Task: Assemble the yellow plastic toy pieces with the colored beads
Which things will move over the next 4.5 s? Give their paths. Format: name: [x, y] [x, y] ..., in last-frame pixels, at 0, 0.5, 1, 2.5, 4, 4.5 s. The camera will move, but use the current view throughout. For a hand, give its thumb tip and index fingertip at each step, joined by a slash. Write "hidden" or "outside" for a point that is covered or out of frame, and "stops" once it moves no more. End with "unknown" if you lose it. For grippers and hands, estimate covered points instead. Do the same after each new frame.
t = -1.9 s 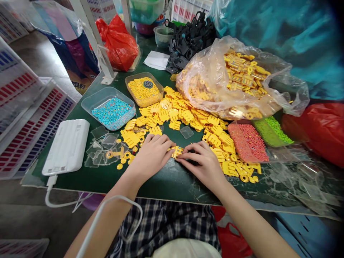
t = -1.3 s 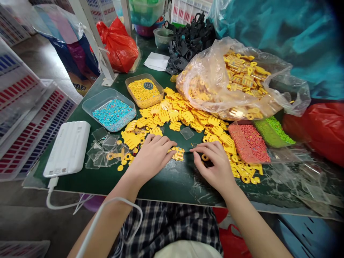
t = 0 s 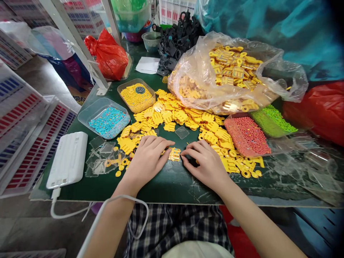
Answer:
thin metal pick tool: [183, 151] [183, 150] hidden [269, 137] [276, 139] [274, 137]
left hand: [170, 149]/[173, 146] [170, 152]/[181, 138] [168, 153]/[179, 142] [136, 98]/[133, 99] [172, 158]/[174, 155] [230, 173]/[223, 167]
right hand: [182, 155]/[182, 158] [183, 153]/[182, 154] [183, 154]/[180, 154] [271, 140]/[262, 140] [277, 137]/[262, 141] [278, 136]/[263, 139]

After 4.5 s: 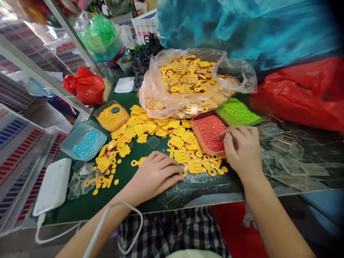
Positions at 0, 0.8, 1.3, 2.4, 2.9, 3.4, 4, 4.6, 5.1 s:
yellow plastic abacus toy piece: [142, 162] [142, 162] [142, 162] [145, 165] [147, 165] [148, 164] [169, 128] hidden hidden
small clear plastic cover: hidden hidden [302, 143] [143, 162] [144, 164] [146, 163] [164, 128] hidden hidden
left hand: [182, 178]/[181, 172] [201, 171]/[199, 164] [196, 166]/[197, 159] [144, 170]/[145, 158] [145, 171]/[148, 159] [143, 170]/[145, 160] [138, 173]/[136, 148] [102, 143]/[109, 140] [166, 164]/[162, 157]
right hand: [227, 134]/[219, 138] [277, 135]/[279, 130] [319, 142]/[296, 136] [141, 156]/[145, 163] [149, 167]/[149, 160] [149, 167]/[150, 163] [158, 127]/[159, 122] [147, 132]/[146, 131] [170, 144]/[170, 138]

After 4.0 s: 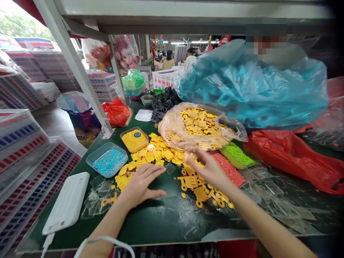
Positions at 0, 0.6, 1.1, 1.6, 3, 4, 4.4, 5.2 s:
yellow plastic abacus toy piece: hidden hidden [184, 182] [177, 174] [161, 180] [158, 178] stops
left hand: [165, 192]/[165, 169] [132, 161]/[136, 158] [185, 188]/[180, 181] [174, 181]/[179, 175] [159, 187]/[160, 180] [110, 157]/[107, 157] [104, 154]/[109, 152] [110, 161]/[109, 160]
right hand: [187, 155]/[185, 151] [168, 157]/[166, 156] [191, 170]/[188, 165] [195, 164]/[197, 161] [162, 183]/[161, 181] [163, 184]/[160, 176] [173, 172]/[168, 168] [173, 170]/[169, 168]

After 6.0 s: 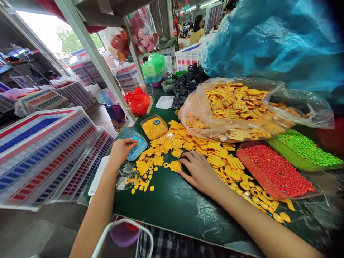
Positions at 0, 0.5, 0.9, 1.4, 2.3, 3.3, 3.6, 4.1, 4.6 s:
left hand: [138, 143]/[138, 144] [165, 154]/[165, 155] [183, 166]/[184, 166] [182, 165]/[183, 167] [181, 165]/[181, 167] [179, 167]/[181, 165] [177, 164]/[177, 163] [175, 161]/[176, 161] unknown
right hand: [178, 170]/[180, 163] [177, 176]/[180, 166] [179, 175]/[182, 165] [179, 175]/[183, 166] [179, 175]/[181, 165] [179, 175]/[182, 166] [179, 175]/[181, 166] [179, 176]/[182, 167] [177, 178]/[182, 165]

